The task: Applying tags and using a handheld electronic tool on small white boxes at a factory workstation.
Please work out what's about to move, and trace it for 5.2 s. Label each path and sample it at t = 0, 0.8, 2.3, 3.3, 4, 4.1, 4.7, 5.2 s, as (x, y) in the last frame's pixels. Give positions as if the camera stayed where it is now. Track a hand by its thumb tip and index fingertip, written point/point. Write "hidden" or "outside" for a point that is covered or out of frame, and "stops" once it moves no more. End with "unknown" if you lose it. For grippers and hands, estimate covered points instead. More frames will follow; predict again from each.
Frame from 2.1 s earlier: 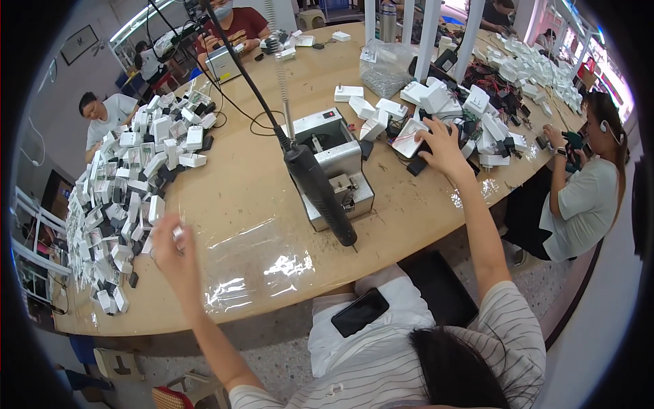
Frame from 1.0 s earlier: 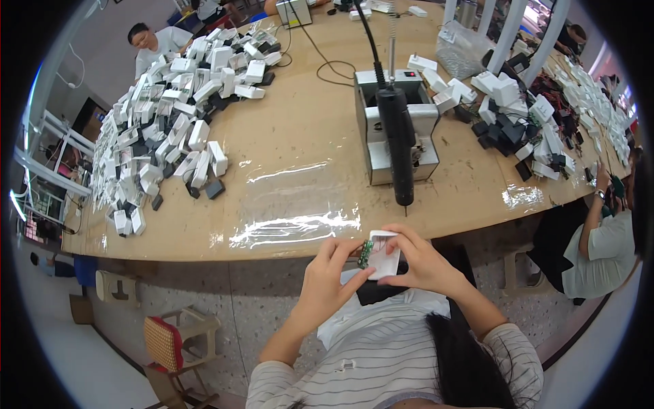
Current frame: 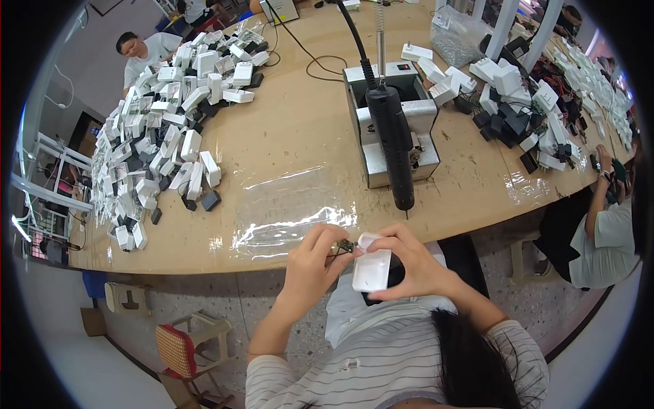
black electric screwdriver: (392, 145) (392, 145) (392, 145) (411, 139) (456, 85) (451, 86) (438, 93) (458, 122)
white plastic charger housing: (372, 265) (367, 251) (367, 248) (376, 248) (376, 248) (377, 247) stops
left hand: (353, 251)/(346, 237) (360, 248)/(347, 237) (366, 243)/(362, 235) (375, 246)/(371, 240) (377, 248)/(374, 238) (377, 247)/(374, 238) (377, 245)/(375, 237) (380, 242)/(376, 235)
right hand: (375, 297)/(370, 252) (363, 284)/(363, 250) (395, 240)/(413, 206) (399, 176)/(413, 150) (499, 111)/(424, 85) (500, 112)/(420, 85) (449, 139)/(411, 93) (482, 165)/(420, 123)

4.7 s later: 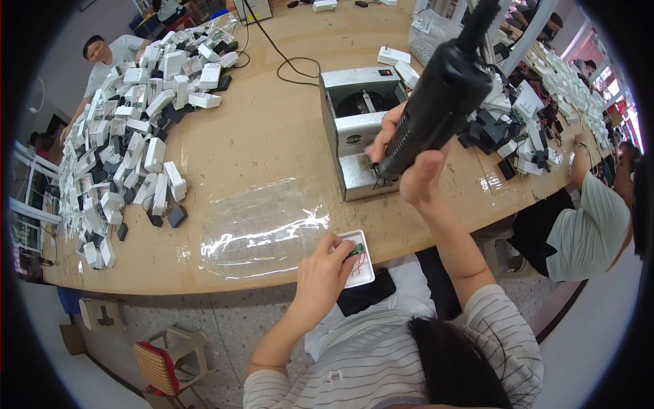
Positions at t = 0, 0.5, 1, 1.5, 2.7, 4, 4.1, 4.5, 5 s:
black electric screwdriver: (434, 107) (459, 141) (414, 199) (411, 208) (417, 179) (371, 157) stops
white plastic charger housing: (357, 259) (359, 257) (359, 259) (360, 260) (253, 232) hidden hidden hidden hidden
white plastic charger housing: hidden hidden hidden hidden hidden (508, 65) (488, 77) (518, 106) (508, 130)
white plastic charger housing: hidden hidden hidden hidden hidden (480, 137) (472, 146) (472, 164) (463, 200)
left hand: (355, 259)/(352, 250) (358, 255)/(353, 249) (357, 255)/(353, 248) (357, 256)/(353, 248) (241, 221)/(239, 207) (423, 284)/(438, 258) (432, 285)/(447, 258) (470, 216)/(469, 172) (479, 164)/(472, 143)
right hand: (443, 159)/(397, 103) (478, 188)/(405, 136) (429, 252)/(372, 200) (421, 262)/(369, 206) (440, 202)/(394, 175) (517, 59)/(494, 56) (502, 64)/(484, 61) (548, 103)/(500, 71) (531, 128)/(503, 101)

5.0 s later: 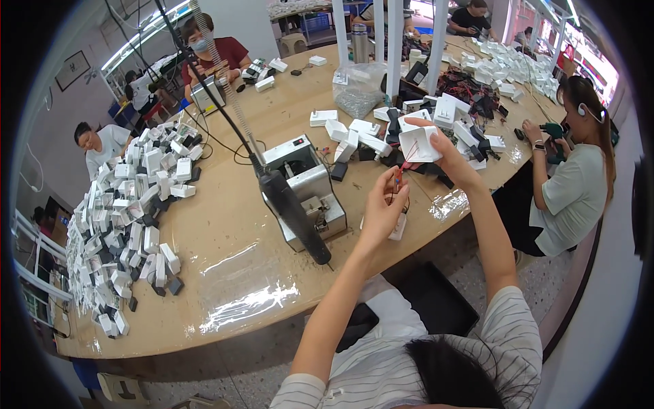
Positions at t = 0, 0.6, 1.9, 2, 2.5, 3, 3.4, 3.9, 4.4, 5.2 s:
black electric screwdriver: (293, 215) (293, 215) (293, 215) (293, 215) (293, 215) (351, 184) (325, 146) (315, 156) (311, 169) (314, 237)
white plastic charger housing: (420, 144) (415, 274) (310, 299) (310, 299) (317, 299) stops
left hand: (407, 185)/(397, 170) (361, 262)/(360, 244) (309, 297)/(307, 284) (311, 295)/(308, 283) (316, 298)/(312, 289) stops
right hand: (430, 133)/(406, 122) (436, 307)/(391, 230) (323, 319)/(308, 278) (323, 321)/(306, 274) (316, 286)/(315, 238) (327, 203)/(334, 175) (371, 147)/(312, 140) (346, 161)/(298, 155) (321, 191)/(304, 161) (321, 276)/(299, 240)

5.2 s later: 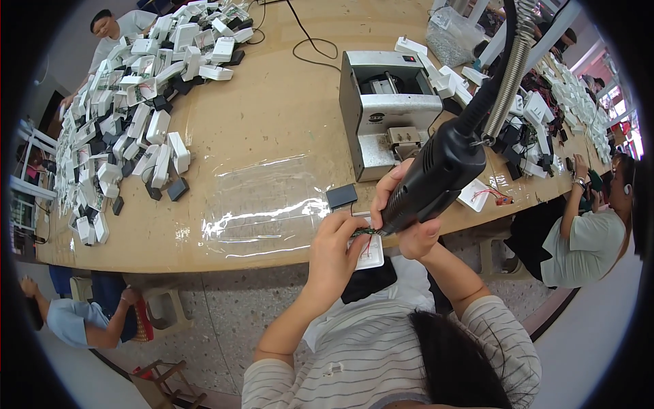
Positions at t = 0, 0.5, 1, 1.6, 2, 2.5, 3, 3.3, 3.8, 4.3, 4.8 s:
black electric screwdriver: (434, 179) (423, 185) (460, 172) (411, 187) (412, 188) (377, 194) (397, 156) (387, 139) stops
white plastic charger housing: (367, 243) (367, 243) (337, 243) (346, 245) (347, 245) (347, 247) (192, 170) hidden hidden hidden hidden
white plastic charger housing: (473, 194) (473, 194) (473, 194) (473, 194) (473, 194) (473, 194) (473, 194) (473, 194) (453, 281) (383, 268) (351, 247)
left hand: (365, 238)/(363, 226) (363, 238)/(362, 224) (338, 239)/(336, 226) (345, 238)/(341, 224) (345, 238)/(342, 225) (344, 237)/(342, 222) (184, 168)/(184, 148) (181, 132)/(175, 99) (415, 216)/(441, 235) (307, 227)/(315, 235) (300, 229)/(286, 226)
right hand: (440, 233)/(387, 171) (420, 236)/(376, 183) (480, 201)/(418, 155) (417, 231)/(363, 172) (420, 236)/(363, 173) (386, 237)/(342, 184) (396, 191)/(392, 151) (445, 206)/(458, 193) (450, 279)/(459, 277) (370, 285)/(384, 275) (344, 277)/(349, 261)

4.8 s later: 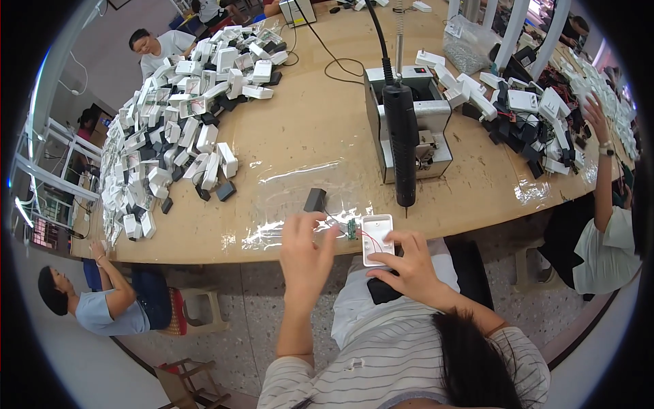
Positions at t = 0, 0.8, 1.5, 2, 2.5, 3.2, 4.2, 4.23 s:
black electric screwdriver: (402, 143) (402, 143) (402, 143) (402, 143) (402, 143) (402, 131) (457, 88) (458, 88)
white plastic charger housing: (377, 240) (385, 241) (389, 245) (391, 244) (391, 238) stops
left hand: (334, 225)/(322, 223) (374, 243)/(378, 211) (376, 245)/(370, 218) (379, 246)/(379, 232) (387, 236)/(385, 225) (393, 240)/(391, 229) (397, 236)/(394, 227) (397, 236)/(394, 227)
right hand: (373, 273)/(378, 257) (385, 267)/(383, 233) (391, 272)/(384, 242) (389, 271)/(387, 240) (386, 267)/(397, 217) (394, 164)/(412, 139) (502, 110)/(438, 74) (503, 112)/(440, 74)

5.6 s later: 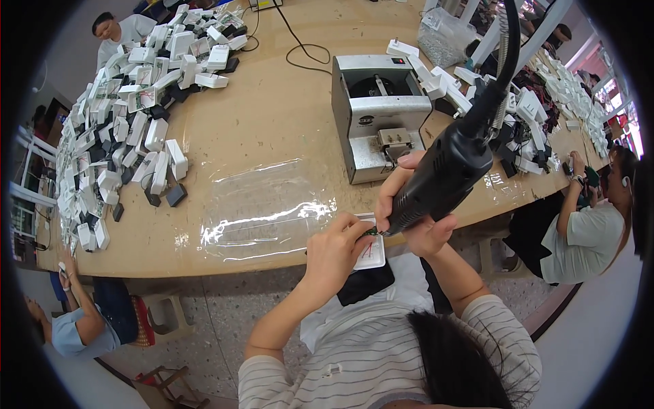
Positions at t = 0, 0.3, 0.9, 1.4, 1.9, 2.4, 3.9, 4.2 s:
black electric screwdriver: (439, 181) (433, 185) (417, 200) (447, 172) (386, 139) stops
white plastic charger housing: (368, 245) (369, 246) (368, 248) (283, 224) (237, 172) (187, 107) stops
white plastic charger housing: (462, 102) (462, 102) (462, 102) (462, 102) (447, 99) (539, 101) (353, 247) (351, 247)
left hand: (371, 238)/(367, 228) (371, 239)/(368, 229) (369, 238)/(367, 229) (282, 222)/(286, 206) (252, 151)/(253, 107) (433, 236)/(438, 180) (340, 246)/(352, 225) (352, 241)/(355, 221)
right hand: (460, 225)/(394, 157) (451, 226)/(390, 162) (430, 240)/(378, 178) (459, 191)/(410, 143) (454, 114)/(466, 104) (582, 118)/(551, 94) (359, 270)/(351, 247) (361, 272)/(354, 244)

